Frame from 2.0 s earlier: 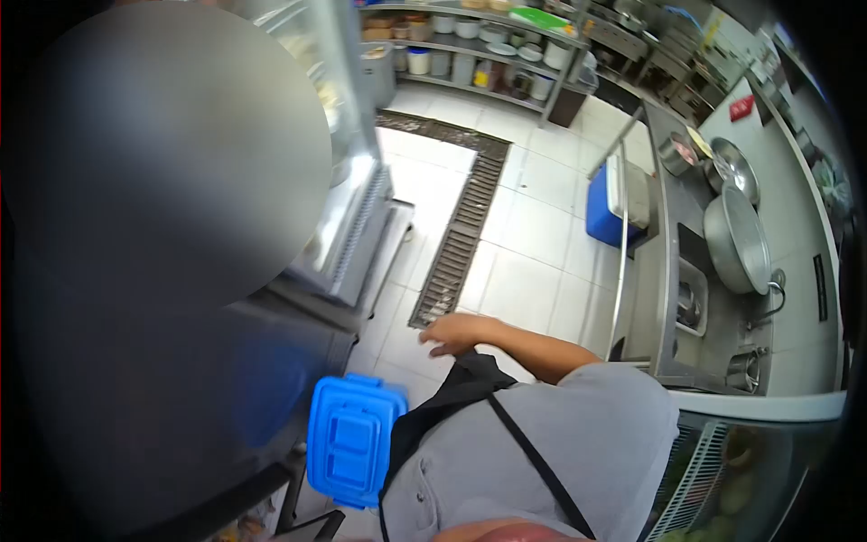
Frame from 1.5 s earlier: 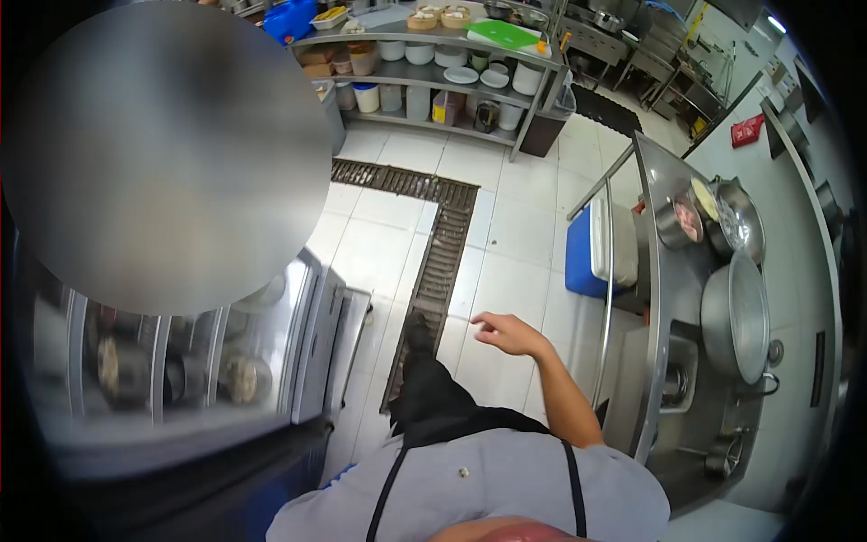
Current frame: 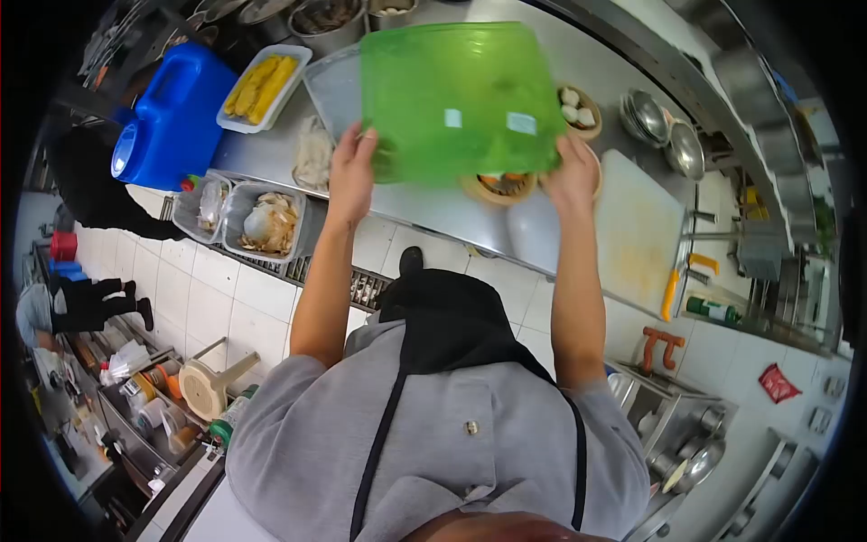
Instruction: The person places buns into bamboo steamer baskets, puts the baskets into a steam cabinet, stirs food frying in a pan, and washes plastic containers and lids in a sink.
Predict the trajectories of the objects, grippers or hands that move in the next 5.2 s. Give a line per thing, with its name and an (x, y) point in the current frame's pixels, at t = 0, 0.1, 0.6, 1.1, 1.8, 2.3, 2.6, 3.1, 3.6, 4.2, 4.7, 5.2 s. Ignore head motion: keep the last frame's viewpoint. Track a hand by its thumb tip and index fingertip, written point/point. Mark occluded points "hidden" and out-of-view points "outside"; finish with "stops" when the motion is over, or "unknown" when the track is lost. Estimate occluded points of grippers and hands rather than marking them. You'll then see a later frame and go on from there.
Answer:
green plastic lid: (461, 102) (408, 77) (373, 77) (371, 87) (378, 91) (391, 91) stops
bamboo basket of white dumplings: hidden (517, 102) (517, 102) (517, 102) (517, 102) (517, 102) (517, 102) (521, 109) (522, 128) (690, 288) (738, 373) (762, 318)
bamboo basket of white dumplings: (500, 186) (500, 186) (500, 186) (500, 186) (500, 186) (500, 186) (500, 186) (498, 171) (497, 199) (628, 342) (700, 400) (736, 344)
bamboo basket of white dumplings: (588, 176) (588, 176) (588, 176) (588, 176) (588, 176) (588, 176) (588, 176) (569, 165) (570, 188) (680, 347) (722, 406) (749, 352)
bamboo basket of white dumplings with dark liner: (578, 111) (578, 111) (578, 111) (578, 111) (578, 111) (578, 111) (578, 111) (578, 111) (578, 111) (571, 115) (692, 266) (756, 285)
left hand: (372, 136)/(387, 129) (345, 124)/(346, 120) (328, 127)/(323, 129) (308, 132)/(308, 146) (307, 122)/(305, 138) (344, 113)/(333, 111) (437, 89)/(438, 76) (451, 81)/(453, 74) (508, 67)/(515, 62) (542, 116)/(550, 103) (666, 283)/(678, 262) (746, 293)/(750, 279)
right hand: (571, 148)/(561, 139) (513, 96)/(507, 95) (471, 92)/(476, 91) (458, 112)/(462, 111) (454, 112)/(457, 114) (531, 127)/(535, 119) (525, 139)/(542, 121) (533, 144)/(527, 131) (526, 172)/(530, 154) (670, 333)/(680, 318) (722, 396)/(729, 386) (752, 338)/(756, 331)

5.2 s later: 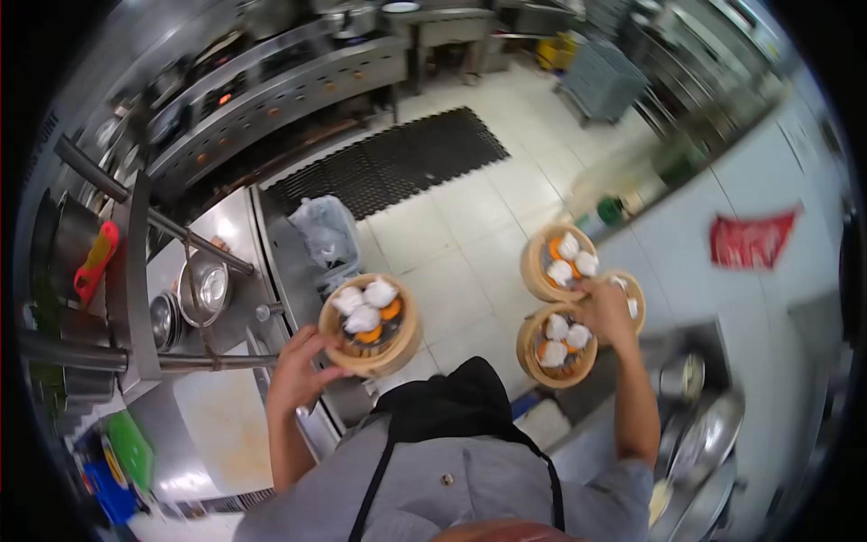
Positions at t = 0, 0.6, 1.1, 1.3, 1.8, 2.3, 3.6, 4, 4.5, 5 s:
bamboo basket of white dumplings: (561, 263) (540, 67) (532, 17) (530, 6) outside outside outside outside outside outside
bamboo basket of white dumplings: (557, 346) (552, 99) (534, 35) (533, 22) (526, 4) outside outside outside outside outside
bamboo basket of white dumplings: (622, 302) (584, 94) (563, 37) (558, 22) (549, 3) outside outside outside outside outside
bamboo basket of white dumplings with dark liner: (370, 324) (426, 68) (426, 1) outside stops
left hand: (349, 374)/(334, 343) (425, 87)/(416, 78) (428, 10)/(421, 5) (420, 2)/outside (410, 5)/(403, 1) outside outside outside outside outside
right hand: (576, 314)/(579, 289) (558, 85)/(555, 76) (541, 28)/(541, 23) (539, 15)/(539, 10) outside outside outside outside outside outside

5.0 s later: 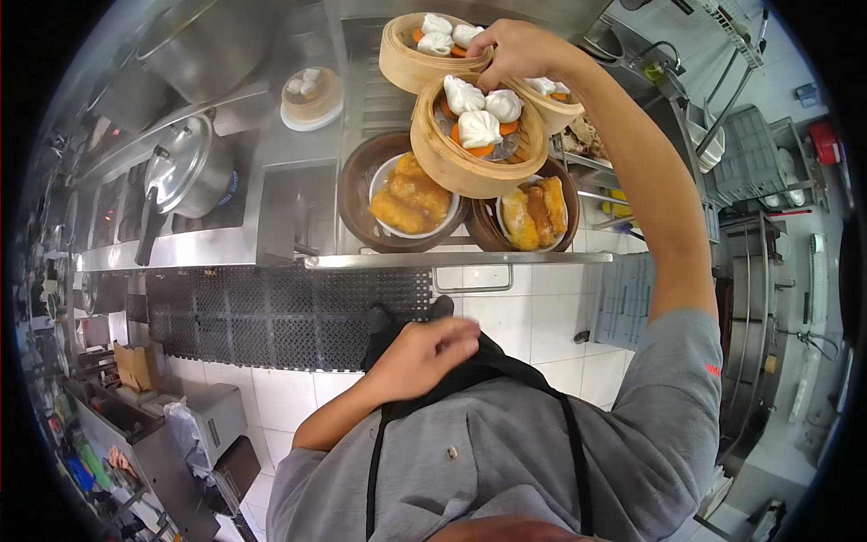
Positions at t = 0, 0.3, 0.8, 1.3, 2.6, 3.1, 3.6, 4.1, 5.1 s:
bamboo basket of white dumplings: (433, 51) (441, 56) (432, 67) (432, 73) (409, 80) (409, 80) (409, 80) (399, 66) (399, 44)
bamboo basket of white dumplings: (478, 133) (481, 143) (472, 148) (477, 159) (327, 198) (268, 235) (240, 239) (232, 232) (453, 96)
bamboo basket of white dumplings: (549, 99) (560, 115) (540, 116) (541, 118) (502, 98) (506, 86) (505, 61) stops
left hand: (464, 336)/(473, 321) (479, 245)/(474, 192) (478, 217)/(456, 173) (486, 224)/(455, 179) (334, 290)/(283, 247) (274, 312)/(234, 287) (244, 314)/(208, 290) (231, 303)/(200, 280) (425, 118)/(424, 83)
right hand: (492, 91)/(479, 68) (495, 101)/(485, 77) (486, 111)/(476, 87) (450, 86)/(500, 88) (546, 105)/(546, 113) (541, 89)/(537, 103) (535, 63)/(531, 75) (423, 69)/(424, 82) (590, 123)/(583, 122)

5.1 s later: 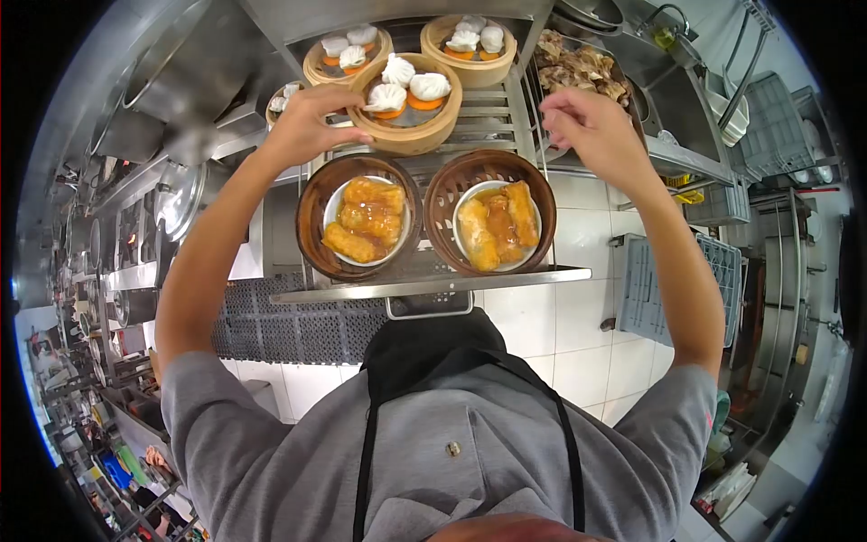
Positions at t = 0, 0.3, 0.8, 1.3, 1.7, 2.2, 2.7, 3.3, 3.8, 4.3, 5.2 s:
bamboo basket of white dumplings: (405, 103) (390, 119) stops
bamboo basket of white dumplings: (469, 49) (469, 49) (469, 49) (469, 49) (452, 49) (448, 55) stops
bamboo basket of white dumplings with dark liner: (283, 103) (283, 103) (288, 109) (276, 118) (224, 157) (291, 125) (514, 94) (491, 105) (491, 107) (498, 102) (489, 105)
white dumpling: hidden hidden hidden hidden hidden hidden (535, 110) (508, 114) (487, 122) (494, 120) (504, 117)
left hand: (365, 139)/(360, 101) (343, 154)/(346, 120) (267, 123)/(267, 131) (258, 125)/(260, 136) (197, 175)/(202, 185) (233, 141)/(243, 153) (476, 83)/(467, 97) (429, 80)/(409, 85) (339, 85)/(333, 92) (341, 128)/(331, 140) (340, 123)/(336, 134)
right hand: (550, 114)/(545, 113) (453, 107)/(456, 109) (422, 108)/(426, 110) (500, 90)/(502, 93) (478, 78)/(472, 80) (506, 77)/(501, 82) (571, 90)/(568, 96) (537, 92)/(545, 101) (532, 93)/(549, 100) (534, 90)/(550, 97) (527, 76)/(526, 69)

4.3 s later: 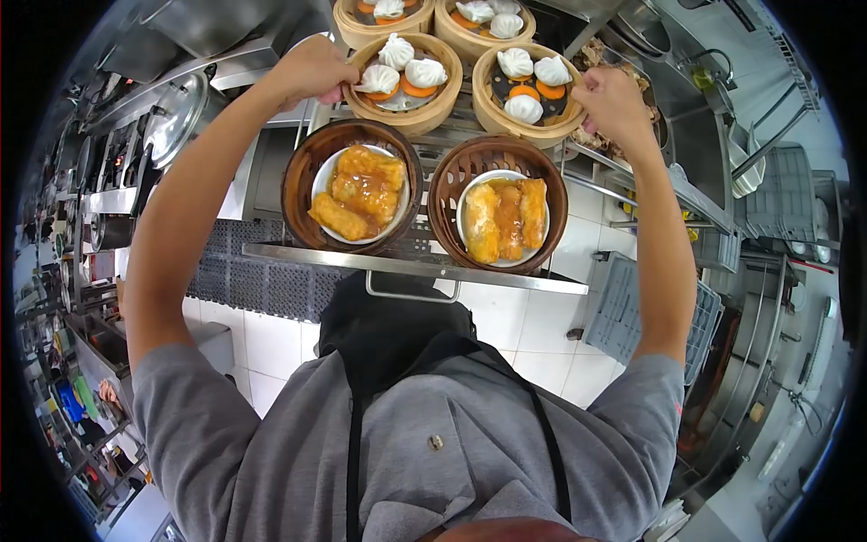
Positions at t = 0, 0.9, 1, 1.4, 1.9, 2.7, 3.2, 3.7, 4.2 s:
bamboo basket of white dumplings with dark liner: (530, 92) (528, 95) (530, 94) (529, 96) (532, 94) (656, 157) (687, 244) (678, 257) (676, 245)
steel steamer drawer: (413, 270) (413, 270) (413, 270) (413, 270) (413, 270) (422, 264) (419, 250) (428, 125) (448, 14)
white dumpling: (523, 108) (535, 109) (536, 109) (534, 110) (528, 109) (662, 168) (689, 254) (678, 264) (675, 254)
left hand: (359, 78)/(346, 88) (359, 73)/(351, 84) (360, 72)/(352, 83) (461, 142)/(447, 132) (447, 171)/(424, 159) (404, 312)/(417, 291) (397, 308)/(407, 288) (411, 163)/(419, 146) (438, 25)/(446, 18)
right hand: (574, 90)/(588, 101) (570, 74)/(570, 68) (572, 76)/(568, 66) (571, 76)/(567, 68) (573, 90)/(583, 99) (693, 174)/(689, 175) (710, 269)/(705, 267) (697, 282)/(692, 281) (697, 275)/(689, 276)

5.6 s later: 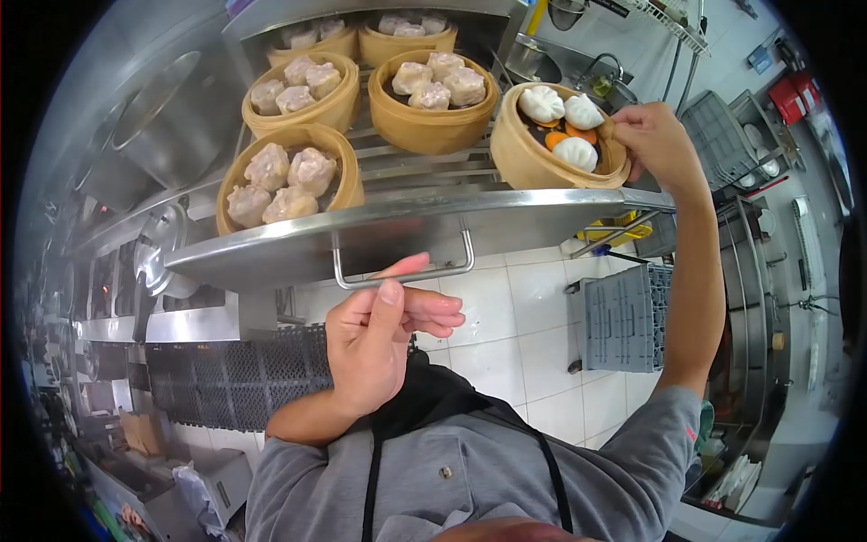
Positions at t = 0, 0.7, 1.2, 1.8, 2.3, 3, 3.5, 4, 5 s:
bamboo basket of white dumplings with dark liner: (559, 140) (528, 144) (540, 138) (512, 145) (471, 160) (471, 160) (471, 160) (471, 160) hidden
steel steamer drawer: (404, 233) (405, 237) (405, 237) (405, 237) (405, 237) (405, 237) (407, 233) (394, 140) (371, 128)
bamboo basket of pork siu mai: (432, 99) (432, 99) (426, 101) (460, 74) (452, 77) (452, 77) (452, 77) (452, 77) hidden
white dumpling: (574, 154) (552, 170) (556, 159) (529, 173) (495, 191) (480, 161) (473, 157) (473, 157) hidden
left hand: (385, 281)/(424, 260) (386, 323)/(408, 312) (370, 123)/(352, 108) (438, 65)/(404, 50) unknown
right hand: (613, 126)/(609, 138) (581, 119)/(575, 125) (591, 117)/(589, 125) (569, 118)/(566, 127) (526, 125)/(531, 117) (496, 161)/(505, 143) (553, 116)/(553, 100) (642, 195)/(639, 194) (496, 364)/(496, 363)

